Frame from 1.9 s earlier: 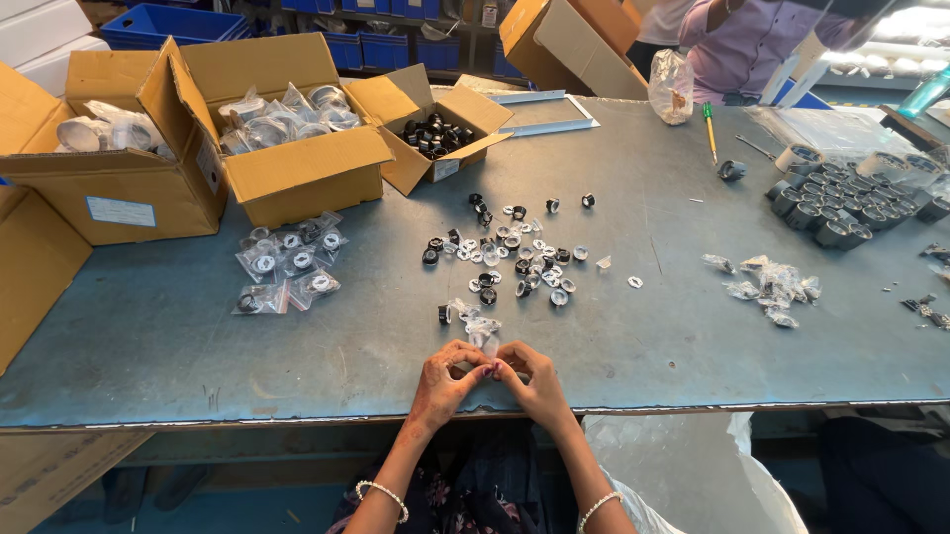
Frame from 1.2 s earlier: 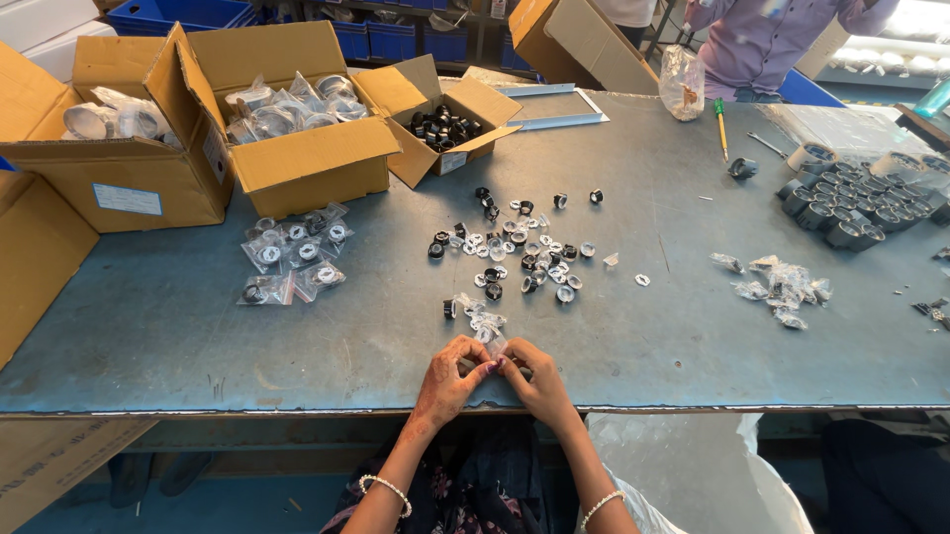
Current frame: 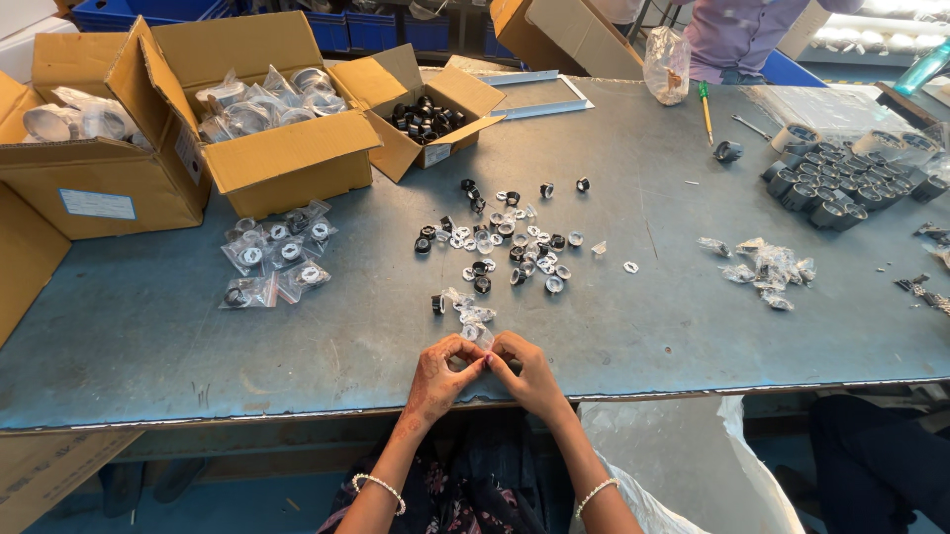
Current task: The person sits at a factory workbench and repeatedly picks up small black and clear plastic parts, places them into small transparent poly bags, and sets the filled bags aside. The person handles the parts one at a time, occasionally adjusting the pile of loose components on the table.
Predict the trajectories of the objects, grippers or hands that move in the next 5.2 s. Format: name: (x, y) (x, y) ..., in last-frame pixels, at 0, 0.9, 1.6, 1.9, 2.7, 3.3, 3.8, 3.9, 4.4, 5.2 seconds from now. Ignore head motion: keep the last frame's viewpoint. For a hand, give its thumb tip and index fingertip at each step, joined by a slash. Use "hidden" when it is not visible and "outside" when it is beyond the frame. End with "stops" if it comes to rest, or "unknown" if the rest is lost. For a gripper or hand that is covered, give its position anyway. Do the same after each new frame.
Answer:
left hand: (487, 362)/(481, 359) (487, 347)/(487, 343) (481, 379)/(479, 371) (383, 412)/(380, 407) (363, 378)/(359, 362) (431, 427)/(413, 397) (422, 427)/(422, 416) (418, 428)/(418, 416) (410, 473)/(410, 452) (286, 431)/(271, 403)
right hand: (488, 357)/(494, 359) (491, 340)/(493, 340) (499, 326)/(500, 334) (509, 333)/(514, 341) (444, 429)/(441, 423) (438, 417)/(436, 408) (438, 408)/(436, 407) (437, 409)/(434, 408) (433, 417)/(434, 422) (428, 412)/(431, 418)

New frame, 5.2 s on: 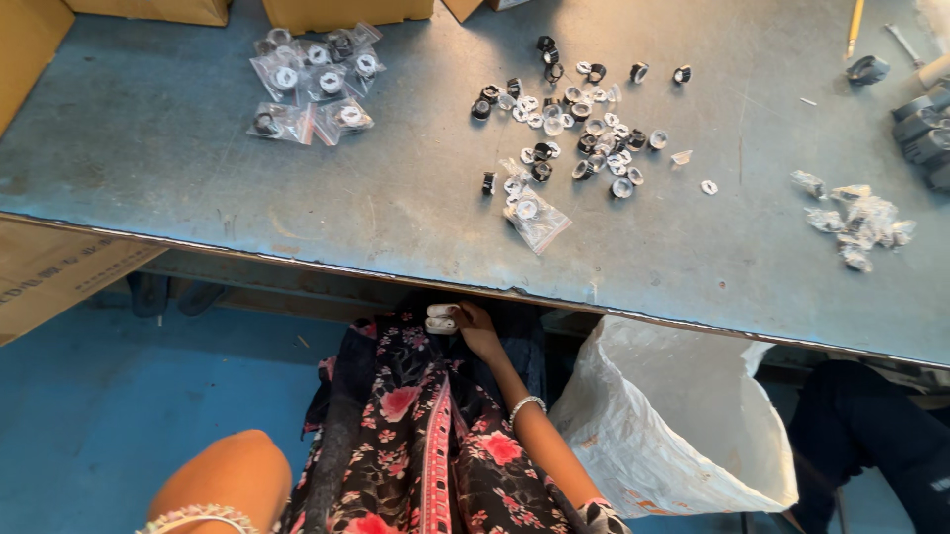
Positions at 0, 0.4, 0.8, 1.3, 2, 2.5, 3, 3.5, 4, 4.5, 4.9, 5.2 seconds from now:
left hand: (328, 294)/(315, 262) (351, 297)/(333, 263) (439, 340)/(433, 312) (432, 327)/(435, 307) stops
right hand: (450, 308)/(451, 314) (453, 310)/(454, 317) (452, 305)/(448, 314) (461, 281)/(465, 272) (455, 281)/(459, 265) (456, 274)/(462, 258) (454, 250)/(462, 235) (453, 250)/(460, 235) (444, 249)/(451, 235) (471, 257)/(478, 244) (465, 264)/(473, 251) (466, 266)/(474, 254)

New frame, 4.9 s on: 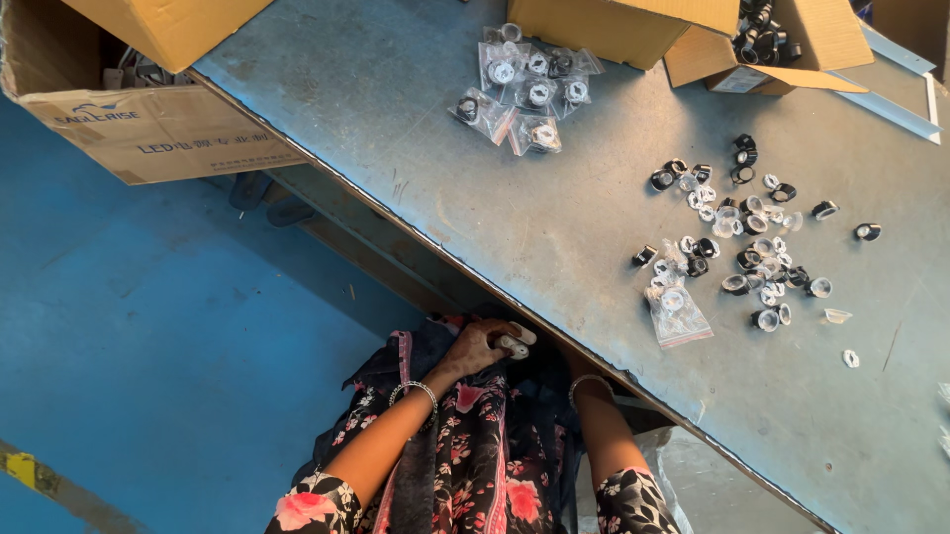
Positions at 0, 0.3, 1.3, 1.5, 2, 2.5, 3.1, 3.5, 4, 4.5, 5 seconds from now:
white earbud case: (517, 340) (515, 339) (515, 334) (514, 334) (512, 333) (511, 328) (511, 330) (512, 334) (509, 337) (504, 323) hidden
left hand: (510, 353)/(518, 334) (508, 353)/(515, 333) (507, 348)/(516, 329) (507, 349)/(516, 330) (507, 345)/(513, 328) (507, 342)/(513, 324) (509, 342)/(512, 325) (510, 339)/(498, 315) (510, 339)/(496, 314) (503, 323)/(487, 302) (479, 273)/(458, 258)
right hand: (549, 298)/(559, 288) (549, 302)/(559, 292) (545, 307)/(555, 298) (544, 305)/(553, 296) (522, 287)/(531, 279) (525, 308)/(533, 301) (529, 311)/(524, 307) (529, 324)/(518, 320) (521, 332)/(515, 323) (574, 347)/(582, 345) (575, 359)/(572, 368)

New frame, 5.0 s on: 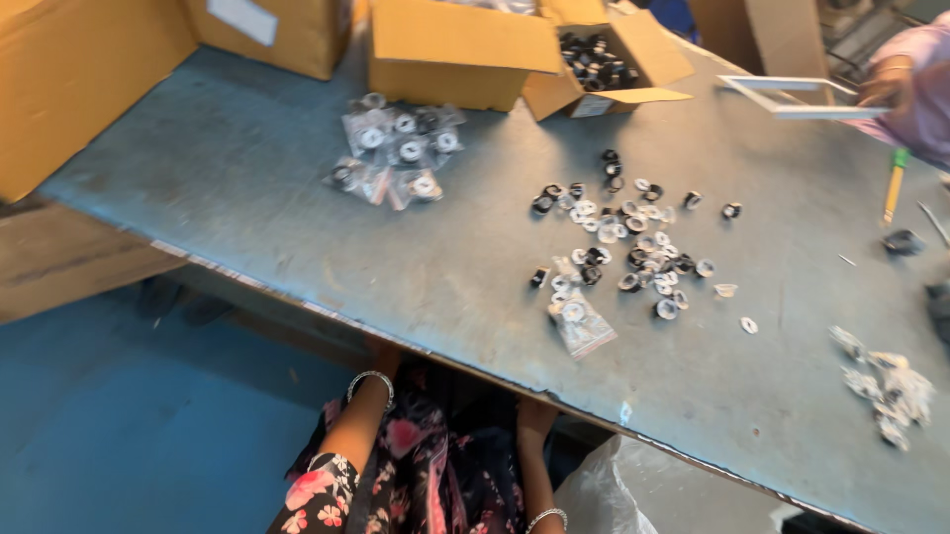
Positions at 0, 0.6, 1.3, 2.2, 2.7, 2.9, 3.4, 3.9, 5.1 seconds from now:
small clear zip bag: (580, 323) (580, 323) (568, 319) (567, 305) (567, 305) (568, 308) (572, 302) (585, 308) (570, 323)
left hand: (412, 320)/(389, 311) (420, 338)/(405, 328) (578, 332)/(579, 317) (566, 334)/(560, 327) (566, 333)/(559, 324) (565, 328)/(558, 315) (566, 324)/(563, 312) (564, 315)/(560, 292) (554, 311)/(552, 305)
right hand: (522, 381)/(522, 391) (517, 388)/(520, 396) (576, 330)/(572, 321) (571, 331)/(569, 324) (574, 333)/(571, 336) (574, 335)/(576, 339) (577, 336)/(577, 318) (590, 329)/(593, 304) (582, 334)/(575, 321)

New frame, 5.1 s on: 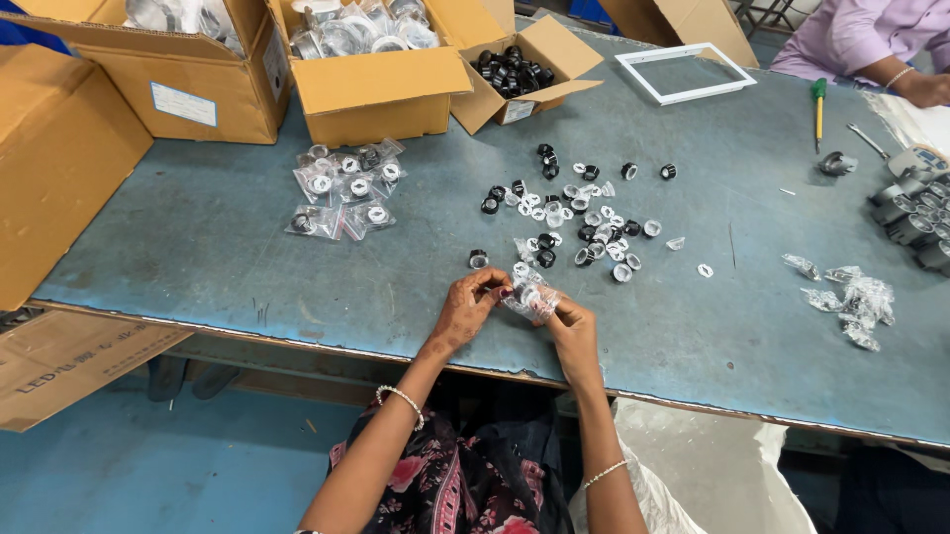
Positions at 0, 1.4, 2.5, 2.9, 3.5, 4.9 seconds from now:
small clear zip bag: (531, 300) (527, 302) (525, 300) (504, 276) (520, 291) (515, 279)
clear plastic lens cup: hidden hidden hidden (550, 287) (565, 271) (565, 271)
left hand: (510, 290)/(509, 286) (500, 285)/(503, 279) (496, 283)/(493, 277) (478, 268)/(478, 269) (497, 282)/(500, 271) (493, 276)/(491, 272)
right hand: (539, 305)/(532, 295) (532, 311)/(529, 295) (535, 311)/(535, 297) (554, 298)/(562, 289) (543, 306)/(542, 296) (567, 294)/(568, 274)

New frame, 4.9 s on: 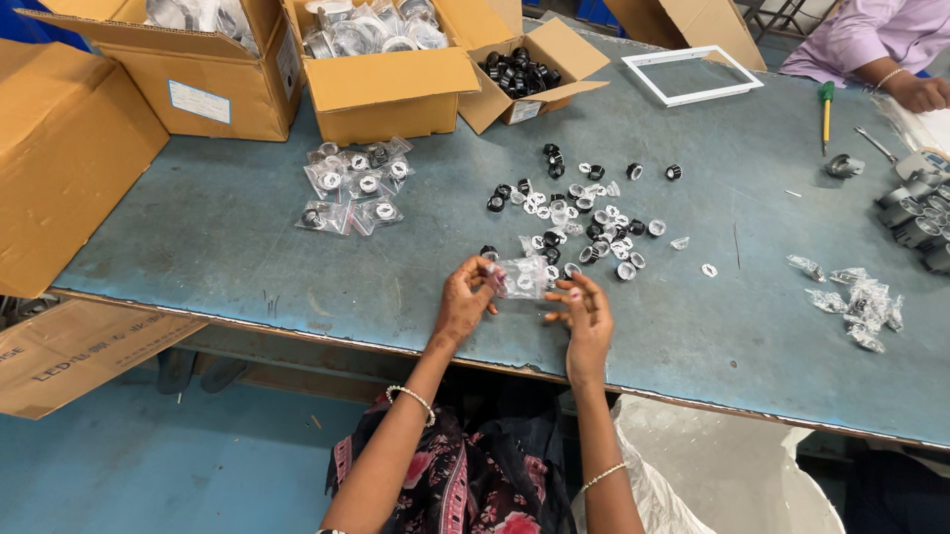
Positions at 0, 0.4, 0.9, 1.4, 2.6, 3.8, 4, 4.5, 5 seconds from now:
small clear zip bag: (521, 277) (534, 288) (532, 292) (536, 291) (536, 266) (583, 342) (749, 433) hidden hidden
left hand: (499, 274)/(497, 271) (512, 286)/(511, 283) (516, 287)/(516, 280) (507, 282)/(509, 279) (515, 290)/(512, 290) (513, 282)/(516, 287) (515, 281)/(516, 288) (503, 272)/(504, 271) (416, 187)/(391, 139)
right hand: (573, 293)/(574, 273) (563, 297)/(559, 297) (556, 300)/(554, 298) (548, 302)/(546, 297) (558, 300)/(552, 300) (612, 354)/(602, 347) (744, 437)/(756, 416) (558, 376)/(552, 364) (523, 330)/(526, 315)

